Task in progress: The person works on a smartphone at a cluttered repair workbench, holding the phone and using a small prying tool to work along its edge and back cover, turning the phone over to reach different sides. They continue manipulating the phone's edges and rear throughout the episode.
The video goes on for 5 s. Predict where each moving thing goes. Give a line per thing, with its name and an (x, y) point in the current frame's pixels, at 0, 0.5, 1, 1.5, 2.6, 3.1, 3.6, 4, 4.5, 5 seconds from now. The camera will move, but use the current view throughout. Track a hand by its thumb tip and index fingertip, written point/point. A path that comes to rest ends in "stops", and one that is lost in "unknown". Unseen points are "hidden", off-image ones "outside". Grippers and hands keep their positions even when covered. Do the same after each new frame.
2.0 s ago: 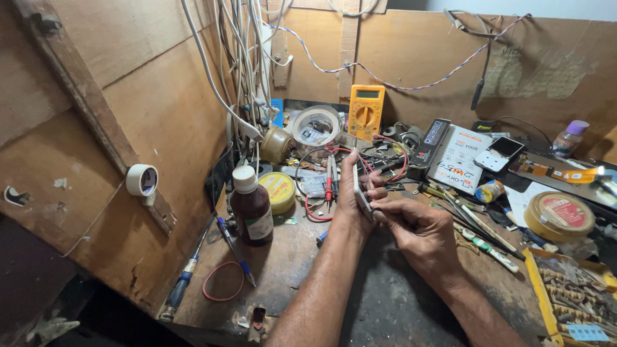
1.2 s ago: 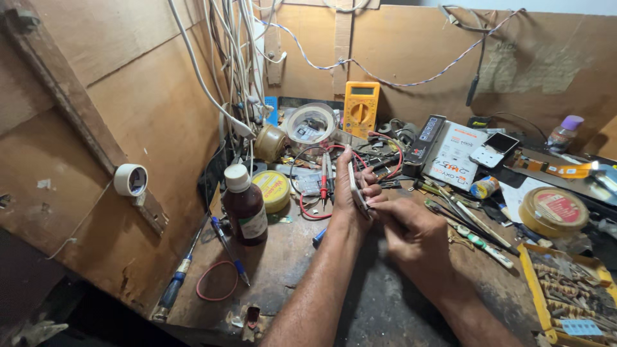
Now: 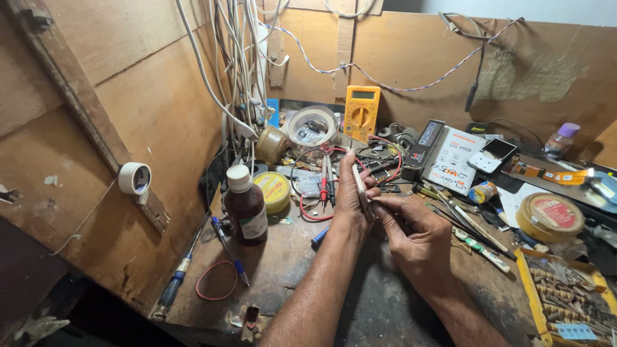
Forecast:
rose-gold smartphone: (362, 192) (362, 194) (361, 194) (366, 193) (374, 188) (374, 180) (364, 180) (381, 185) (400, 192) (410, 197)
thin metal prying tool: (398, 219) (397, 212) (393, 221) (399, 215) (409, 219) (423, 233) (419, 232) (421, 224) (435, 237) (439, 240)
left hand: (348, 151)/(368, 166) (351, 152)/(375, 170) (349, 152)/(363, 173) (353, 153)/(363, 173) (360, 157)/(365, 179) (335, 163)/(379, 152) (325, 161)/(368, 155) (350, 159)/(389, 161) (385, 162)/(399, 172) (404, 163)/(397, 169)
right hand: (377, 210)/(377, 197) (375, 209)/(372, 201) (380, 211)/(378, 202) (380, 206)/(378, 201) (387, 205)/(388, 202) (420, 198)/(417, 208) (413, 211)/(415, 222) (422, 215)/(433, 216) (420, 220)/(417, 200) (424, 224)/(425, 202)

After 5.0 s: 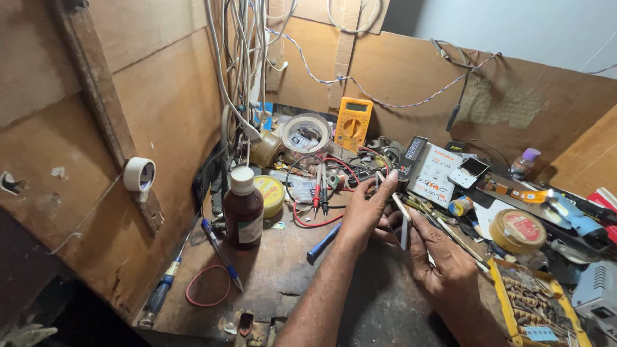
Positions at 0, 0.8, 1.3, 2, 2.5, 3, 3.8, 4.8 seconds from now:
rose-gold smartphone: (396, 207) (397, 205) (396, 208) (396, 211) (395, 210) (374, 192) (360, 190) (356, 196)
thin metal prying tool: (426, 249) (421, 250) (424, 250) (427, 252) (422, 247) (418, 242) (419, 198) (421, 221)
left hand: (394, 175)/(384, 180) (396, 181)/(385, 181) (398, 184)/(379, 178) (404, 186)/(382, 177) (407, 185)/(381, 167) (370, 168)/(377, 185) (356, 168)/(362, 174) (355, 173)/(356, 179)
right hand: (412, 234)/(415, 212) (411, 236)/(414, 214) (413, 234)/(415, 214) (420, 243)/(419, 220) (417, 245)/(417, 225) (412, 236)/(419, 227) (418, 203)/(418, 199) (405, 211)/(407, 207)

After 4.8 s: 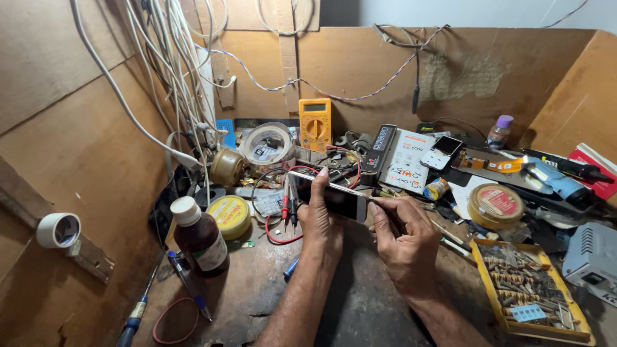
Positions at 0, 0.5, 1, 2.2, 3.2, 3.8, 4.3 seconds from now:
rose-gold smartphone: (329, 198) (332, 198) (333, 201) (325, 200) (346, 197) (339, 202) (302, 189)
thin metal prying tool: (389, 215) (390, 217) (385, 218) hidden hidden (389, 231) (403, 232)
left hand: (322, 176)/(327, 181) (327, 176)/(331, 183) (331, 181)/(334, 190) (338, 183)/(307, 184) (336, 172)/(343, 172) (311, 174)/(354, 175) (268, 166)/(314, 149)
right hand: (372, 207)/(374, 203) (375, 206)/(380, 202) (377, 207)/(379, 201) (373, 217)/(373, 209) (391, 210)/(396, 209) (360, 230)/(366, 212) (371, 214)/(380, 202)

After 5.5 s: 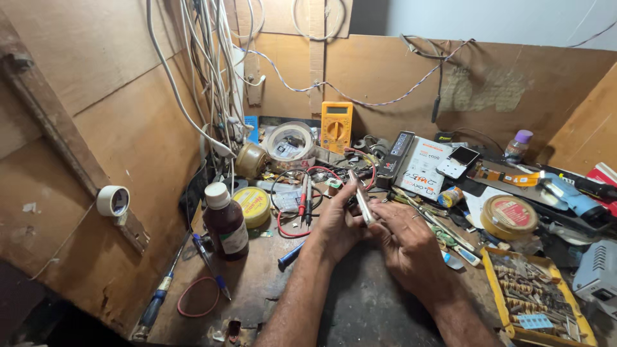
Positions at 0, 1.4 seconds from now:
rose-gold smartphone: (362, 200) (376, 201)
left hand: (352, 181)/(366, 190) (374, 195)/(374, 175)
right hand: (371, 226)/(372, 206) (392, 213)/(391, 204)

